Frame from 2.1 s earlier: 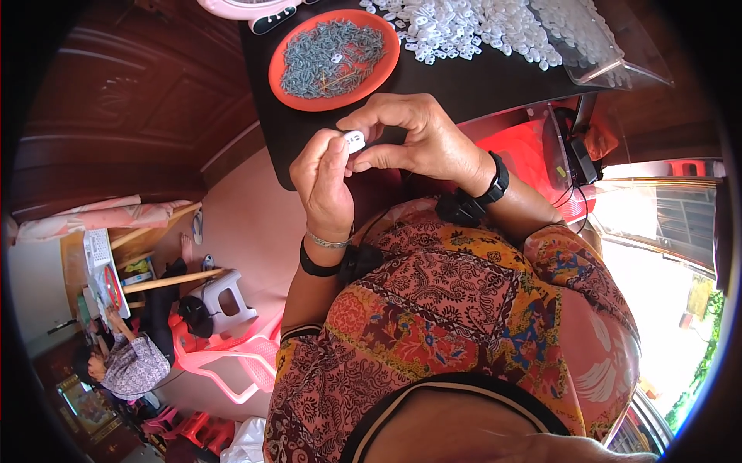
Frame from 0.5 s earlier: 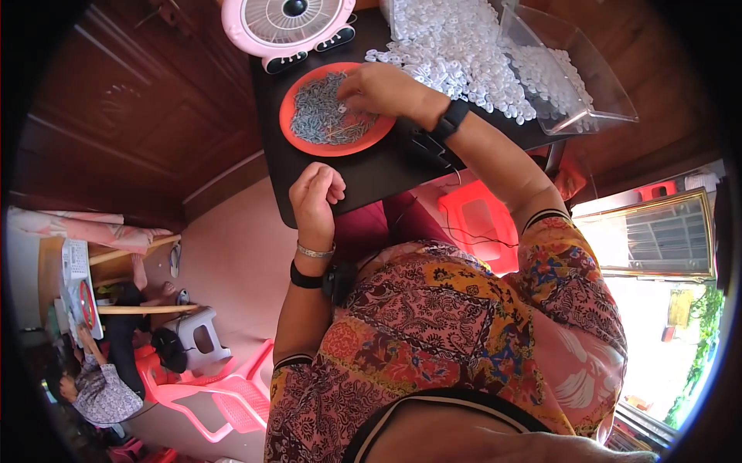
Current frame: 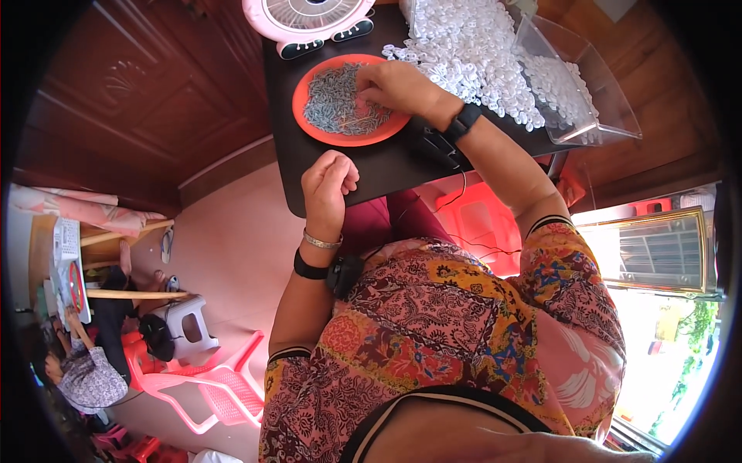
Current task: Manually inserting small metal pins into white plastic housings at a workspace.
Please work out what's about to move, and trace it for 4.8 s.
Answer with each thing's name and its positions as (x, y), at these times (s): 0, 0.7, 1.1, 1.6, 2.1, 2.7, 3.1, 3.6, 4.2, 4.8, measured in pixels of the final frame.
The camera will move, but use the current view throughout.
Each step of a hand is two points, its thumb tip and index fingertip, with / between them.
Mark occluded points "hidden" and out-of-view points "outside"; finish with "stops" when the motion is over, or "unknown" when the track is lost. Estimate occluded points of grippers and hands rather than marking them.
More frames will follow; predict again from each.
small white plastic insert: (359, 119) (362, 160) (361, 164) (353, 158) (351, 159) (338, 143) (346, 176) (359, 160) (367, 169) (366, 180)
small metal pin: hidden hidden hidden hidden hidden hidden hidden (366, 136) (366, 159) (348, 164)
left hand: (343, 157)/(353, 173) (347, 156)/(368, 158) (356, 162)/(364, 168) (349, 159)/(356, 164) (347, 160)/(354, 167) (334, 146)/(340, 147) (340, 173)/(348, 175) (356, 160)/(363, 169) (363, 169)/(365, 179) (364, 178)/(367, 190)
right hand: (367, 97)/(364, 89) (372, 165)/(364, 158) (373, 163)/(369, 154) (370, 121)/(367, 118) (366, 107)/(366, 102) (376, 102)/(370, 100) (373, 109)/(381, 117) (372, 133)/(376, 142) (370, 157)/(375, 159) (367, 172)/(377, 171)

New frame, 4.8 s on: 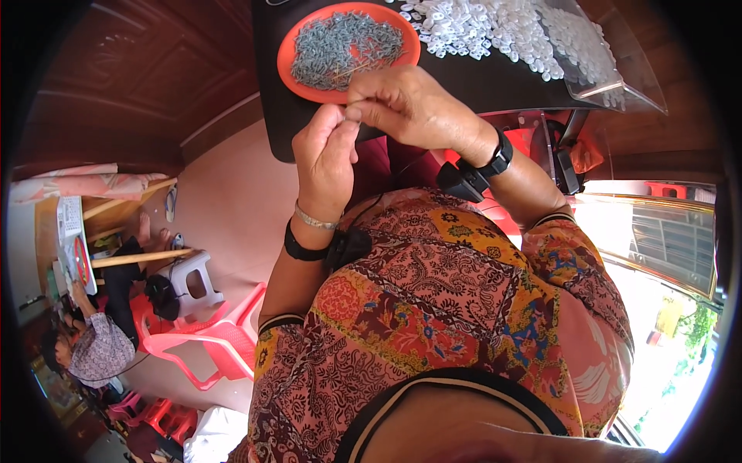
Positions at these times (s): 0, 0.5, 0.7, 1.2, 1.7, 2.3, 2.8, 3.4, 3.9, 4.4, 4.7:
small white plastic insert: (351, 120) (316, 119) (322, 117) (324, 116) (316, 102) (317, 112) (318, 113) (327, 118) (327, 120) (331, 117) hidden
small metal pin: (333, 104) (316, 110) (323, 109) (325, 107) (315, 93) (316, 104) (319, 106) (328, 109) (328, 113) hidden hidden
white two-hole plastic housing: hidden hidden hidden hidden (327, 98) (335, 109) (325, 96) (328, 98) (328, 102) (331, 109) (337, 117)
left hand: (351, 118)/(355, 132) (308, 119)/(318, 128) (317, 119)/(324, 128) (319, 115)/(331, 124) (305, 103)/(320, 109) (303, 114)/(319, 121) (312, 114)/(325, 123) (322, 118)/(329, 130) (323, 119)/(330, 132) (327, 118)/(336, 128) (327, 116)/(343, 122)
right hand: (352, 112)/(365, 110) (415, 5)/outside (398, 13)/(392, 4) (397, 2)/outside (336, 97)/(321, 92) (336, 101)/(321, 101) (331, 91)/(321, 86) (333, 92)/(325, 91) (334, 98)/(325, 96) (342, 119)/(329, 107) (347, 130)/(335, 113)

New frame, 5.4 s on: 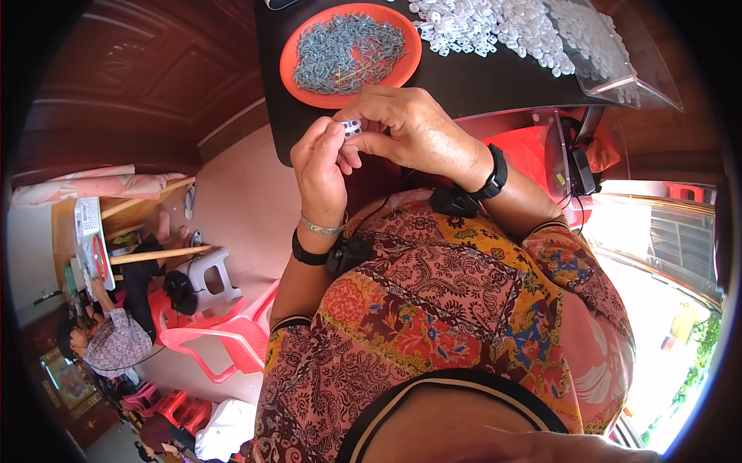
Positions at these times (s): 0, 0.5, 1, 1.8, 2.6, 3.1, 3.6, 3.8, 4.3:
small white plastic insert: hidden hidden hidden hidden hidden (373, 127) (348, 126) (342, 129) (345, 112)
left hand: (332, 121)/(351, 136) (335, 125)/(353, 145) (319, 122)/(339, 134) (326, 128)/(345, 141) (335, 127)/(352, 140) (368, 125)/(376, 134) (344, 125)/(352, 136) (338, 129)/(346, 139) (340, 111)/(349, 126)

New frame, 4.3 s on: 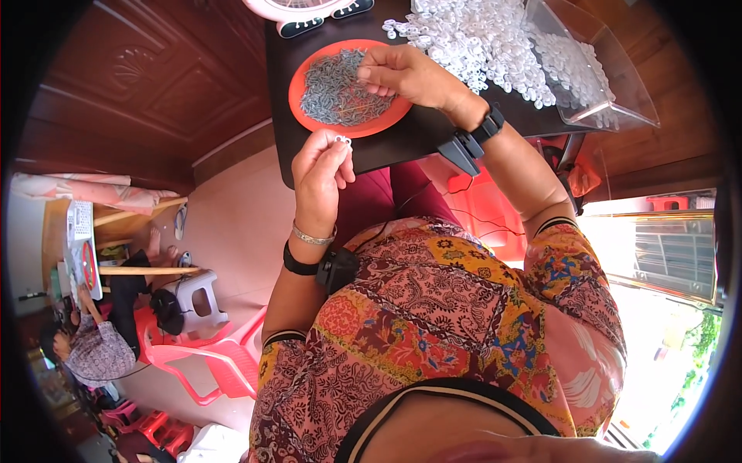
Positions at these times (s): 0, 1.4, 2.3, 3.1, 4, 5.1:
small white plastic insert: (344, 141) (361, 150) hidden (332, 135) (321, 142) (330, 145)
small metal pin: hidden (356, 143) hidden (332, 128) (320, 135) (331, 139)
white two-hole plastic housing: hidden hidden hidden (346, 100) (332, 139) (334, 130)
left hand: (340, 140)/(347, 154) (360, 150)/(357, 166) unknown
right hand: (360, 75)/(365, 85) (362, 143)/(371, 144) (395, 32)/(385, 32) (351, 92)/(344, 89) (340, 138)/(327, 134) (338, 124)/(329, 124)

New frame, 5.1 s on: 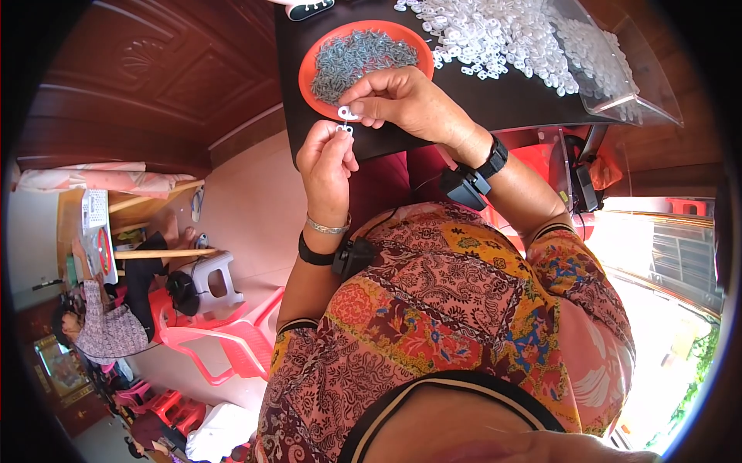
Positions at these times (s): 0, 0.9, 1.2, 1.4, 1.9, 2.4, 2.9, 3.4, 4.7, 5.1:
white two-hole plastic housing: (348, 113) (349, 114) (349, 116) (348, 118) (348, 122) (350, 130) (353, 134) (352, 145) hidden hidden
left hand: (343, 131)/(346, 142) (346, 134)/(350, 144) (345, 133)/(350, 145) (346, 133)/(351, 145) (343, 130)/(354, 137) (338, 126)/(356, 133) (335, 128)/(354, 142) (335, 137)/(353, 157) (344, 137)/(359, 148) (360, 131)/(384, 142)
right hand: (353, 108)/(343, 107) (353, 109)/(346, 107) (355, 112)/(346, 111) (354, 115)/(347, 114) (358, 139)/(346, 122) (358, 148)/(344, 125) (356, 150)/(345, 129) (355, 158)/(350, 144) (468, 63)/(468, 61) (429, 85)/(425, 79)

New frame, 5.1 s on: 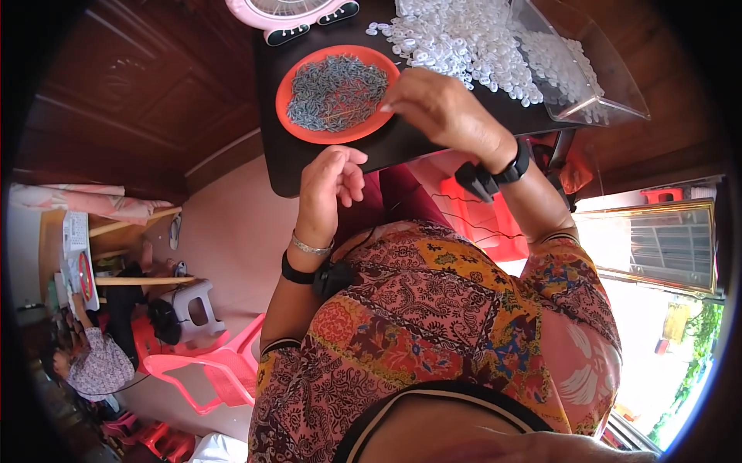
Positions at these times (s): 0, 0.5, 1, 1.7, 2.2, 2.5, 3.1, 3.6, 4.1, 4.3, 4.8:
small white plastic insert: hidden (352, 164) (334, 162) (338, 153) (342, 146) (351, 148) (349, 151) (352, 156) stops
small metal pin: hidden hidden hidden hidden (355, 122) (351, 143) (351, 143) (352, 151) hidden hidden hidden
left hand: (336, 154)/(359, 163) (339, 160)/(351, 162) (329, 162)/(336, 172) unknown
right hand: (401, 107)/(396, 101) (360, 169)/(354, 157) (356, 134)/(349, 127) (370, 85)/(373, 82) (366, 125)/(367, 122) (366, 146)/(364, 140) (359, 144)/(357, 142) (362, 150)/(362, 148) (366, 153)/(367, 148) (363, 154)/(362, 147) (363, 157)/(368, 151)

